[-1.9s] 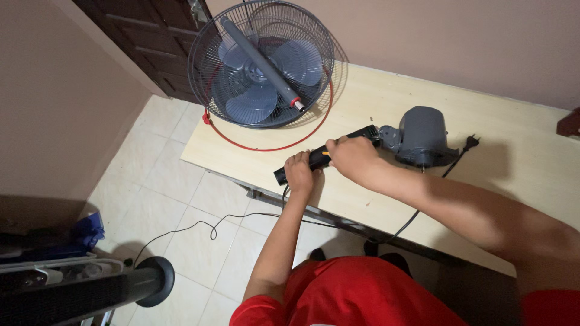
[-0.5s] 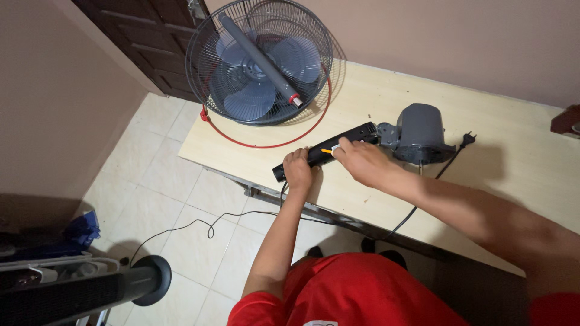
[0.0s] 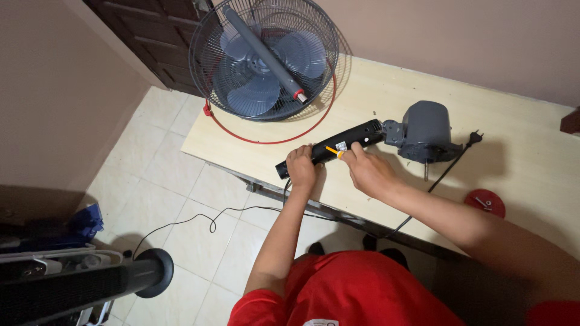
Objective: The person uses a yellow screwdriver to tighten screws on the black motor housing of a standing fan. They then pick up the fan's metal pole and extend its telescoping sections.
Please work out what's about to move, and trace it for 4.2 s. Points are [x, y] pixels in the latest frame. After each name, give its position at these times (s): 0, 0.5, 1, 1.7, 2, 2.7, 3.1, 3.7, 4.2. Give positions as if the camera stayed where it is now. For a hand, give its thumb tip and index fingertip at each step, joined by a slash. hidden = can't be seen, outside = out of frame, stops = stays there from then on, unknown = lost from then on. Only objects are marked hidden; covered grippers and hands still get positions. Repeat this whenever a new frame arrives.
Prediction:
yellow screwdriver: [341, 155] [340, 160] [340, 161] [340, 159] [340, 160] [339, 157] [342, 167] stops
left hand: [320, 166]/[310, 144] [321, 166]/[311, 143] [321, 166]/[311, 144] [322, 166]/[311, 144] [321, 165]/[312, 143] [321, 165]/[311, 143] [319, 166]/[312, 145] [317, 153]/[316, 146] [315, 152]/[313, 147]
right hand: [353, 166]/[347, 159] [347, 174]/[348, 169] [349, 175]/[348, 169] [348, 172]/[347, 166] [348, 174]/[347, 169] [345, 168]/[346, 160] [345, 166]/[345, 175] [349, 165]/[353, 164] [350, 177]/[350, 171]

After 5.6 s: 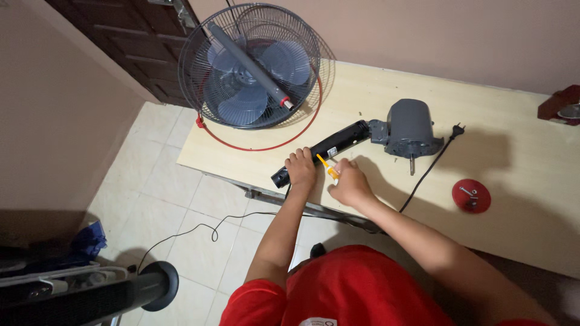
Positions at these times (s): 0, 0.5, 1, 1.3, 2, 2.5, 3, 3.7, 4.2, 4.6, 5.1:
right hand: [331, 183]/[338, 168] [337, 170]/[341, 176] [338, 180]/[335, 173] [335, 170]/[339, 171] [340, 178]/[340, 170] [335, 176]/[347, 169] [335, 173]/[342, 170] [335, 179]/[336, 175] [331, 170]/[337, 168] [340, 181]/[338, 176] [334, 177]/[341, 167]

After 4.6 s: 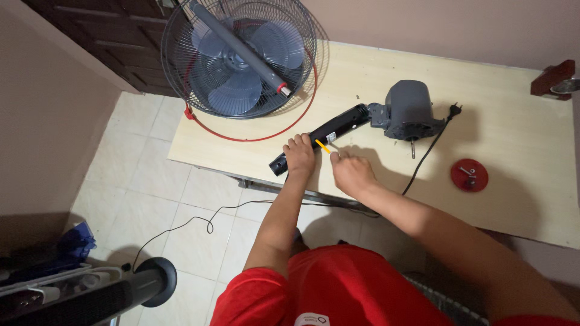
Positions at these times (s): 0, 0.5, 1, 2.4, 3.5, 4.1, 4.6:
yellow screwdriver: [329, 152] [332, 154] [334, 155] [370, 200] [370, 207] [355, 204] [378, 209]
small metal screw: hidden hidden hidden hidden hidden [321, 170] [338, 178]
left hand: [306, 146]/[304, 139] [307, 146]/[302, 138] [305, 147]/[302, 137] [247, 153]/[240, 147] [249, 135]/[248, 135] [316, 171]/[317, 161] [332, 178]/[336, 169]
right hand: [341, 167]/[339, 162] [335, 163]/[342, 153] [340, 156]/[340, 159] [372, 212]/[376, 207] [373, 219]/[375, 213] [365, 220]/[362, 208] [388, 225]/[388, 212]

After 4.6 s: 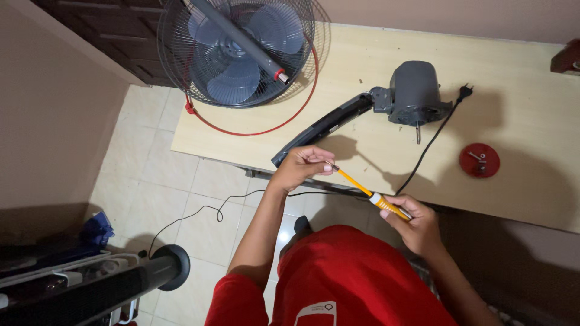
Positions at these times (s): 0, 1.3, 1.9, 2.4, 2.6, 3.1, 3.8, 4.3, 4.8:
yellow screwdriver: [375, 197] [373, 176] [360, 146] [344, 137] [341, 138] [336, 138] [334, 139] [332, 137] [330, 136]
small metal screw: [333, 167] [338, 152] [331, 139] [322, 139] [321, 140] [319, 140] hidden hidden hidden
left hand: [328, 167]/[332, 158] [313, 150]/[300, 125] [313, 153]/[304, 125] stops
right hand: [385, 214]/[385, 201] [385, 187]/[384, 178] [368, 151]/[375, 140] [347, 139]/[351, 131] [343, 140]/[347, 133] [338, 140]/[341, 132] [336, 141]/[337, 134] [331, 136]/[335, 128] [332, 128]/[338, 123]

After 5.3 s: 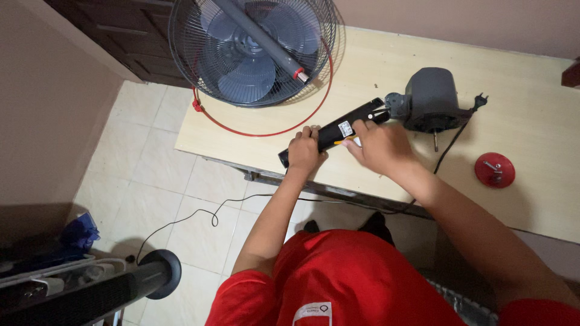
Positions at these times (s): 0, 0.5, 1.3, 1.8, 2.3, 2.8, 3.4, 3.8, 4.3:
right hand: [348, 143]/[360, 132] [346, 136]/[359, 127] [362, 147]/[361, 139] [341, 150]/[348, 146] [356, 158]/[354, 129] [345, 140]/[351, 137] [357, 153]/[357, 152] [353, 155]/[351, 150] [358, 144]/[360, 138]

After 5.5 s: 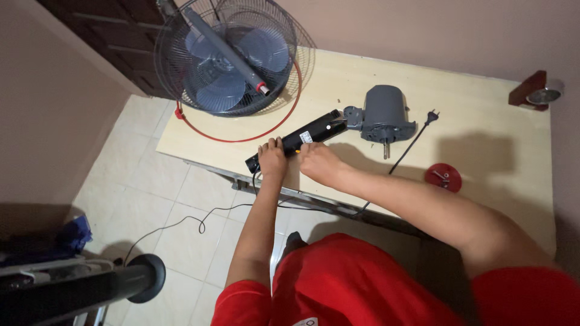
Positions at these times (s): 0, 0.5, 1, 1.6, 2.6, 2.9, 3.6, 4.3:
right hand: [310, 163]/[311, 157] [317, 165]/[310, 156] [309, 157]/[316, 148] [303, 160]/[307, 150] [297, 153]/[312, 146] [313, 160]/[312, 144] [312, 158]/[310, 149] [308, 153]/[309, 143]

